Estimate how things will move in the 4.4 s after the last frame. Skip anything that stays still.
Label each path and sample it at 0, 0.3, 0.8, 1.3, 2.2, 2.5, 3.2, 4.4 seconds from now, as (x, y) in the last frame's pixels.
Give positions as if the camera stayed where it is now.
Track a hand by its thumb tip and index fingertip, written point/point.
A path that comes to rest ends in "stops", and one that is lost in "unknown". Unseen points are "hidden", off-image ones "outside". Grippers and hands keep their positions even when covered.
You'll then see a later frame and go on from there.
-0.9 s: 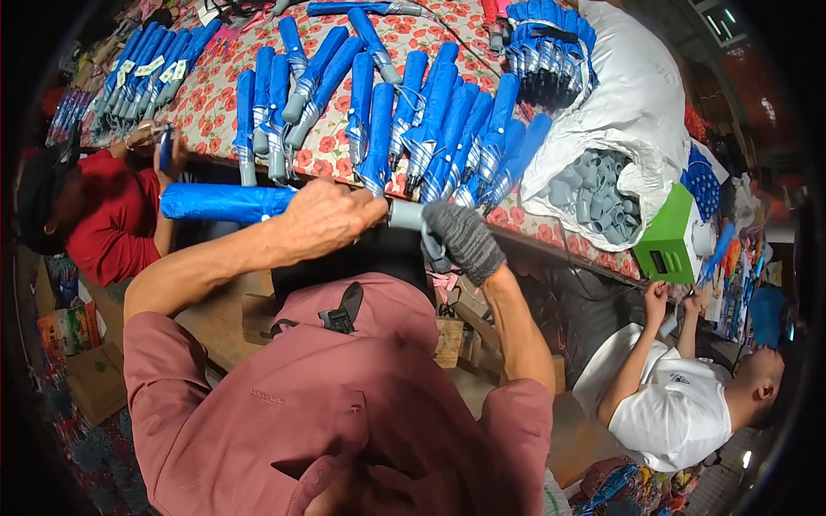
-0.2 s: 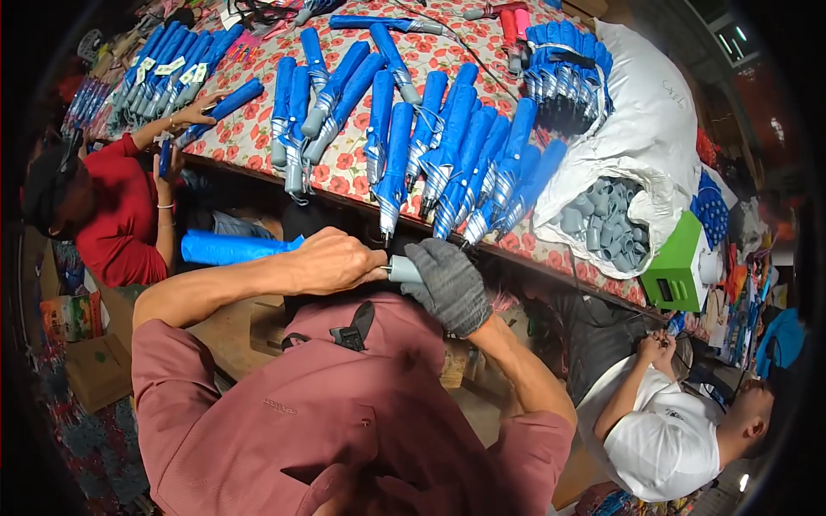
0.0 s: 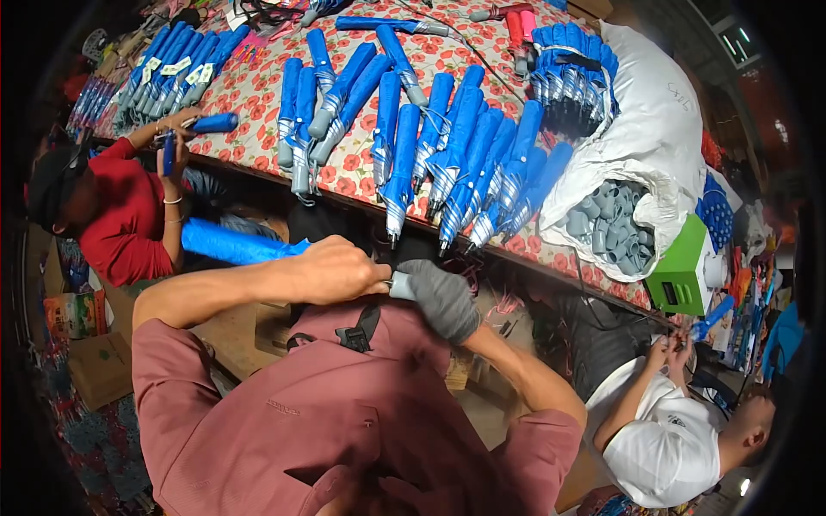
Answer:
blue folded umbrella: (277, 254) (279, 254) (282, 265) (279, 257) (246, 290) (246, 269) (247, 256) (284, 253)
grey plastic umbrella handle: (407, 286) (409, 275) (412, 289) (407, 286) (349, 312) (343, 303) (379, 304) (407, 261)
left hand: (379, 285)/(365, 274) (380, 280)/(366, 271) (378, 293)/(361, 288) (366, 288)/(360, 278) (326, 323)/(326, 320) (329, 301)/(330, 292) (343, 303)/(336, 296) (339, 255)/(330, 248)
right hand: (405, 291)/(405, 262) (408, 281)/(406, 259) (413, 298)/(411, 271) (408, 302)/(407, 273) (358, 329)/(359, 303) (359, 310)/(370, 292) (361, 317)/(360, 298) (396, 260)/(399, 240)

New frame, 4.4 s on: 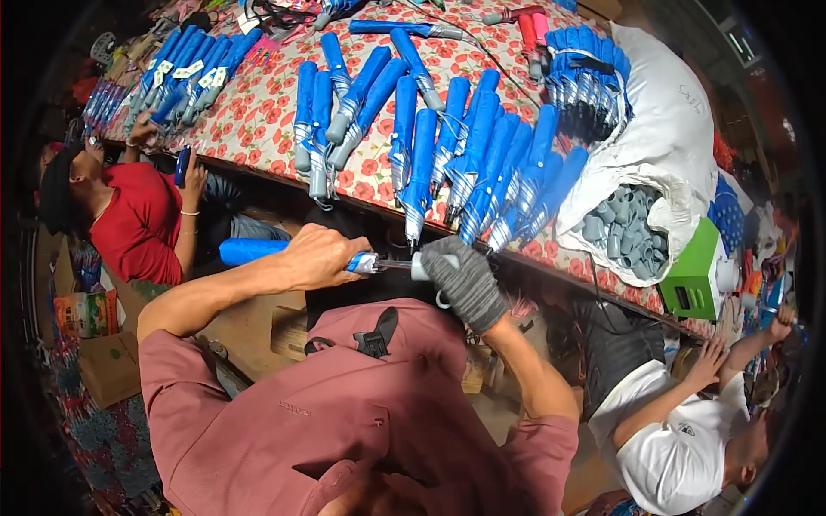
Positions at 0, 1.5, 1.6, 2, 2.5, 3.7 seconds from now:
blue folded umbrella: (303, 255) (328, 84) stops
grey plastic umbrella handle: (427, 266) (332, 133) stops
blue folded umbrella: (419, 174) (451, 215) (432, 248) (393, 321) (387, 311) (345, 266)
grey plastic umbrella handle: hidden hidden hidden hidden (579, 225) (470, 264)
left hand: (360, 259)/(351, 251) (469, 261)/(483, 261) (456, 289)/(479, 285) (444, 317)/(454, 303) (447, 286)/(460, 274) (445, 274)/(431, 266)
right hand: (417, 264)/(420, 244) (549, 272)/(547, 260) (576, 247)/(587, 244) (574, 225)/(589, 220) (568, 235)/(590, 223) (484, 274)/(477, 247)

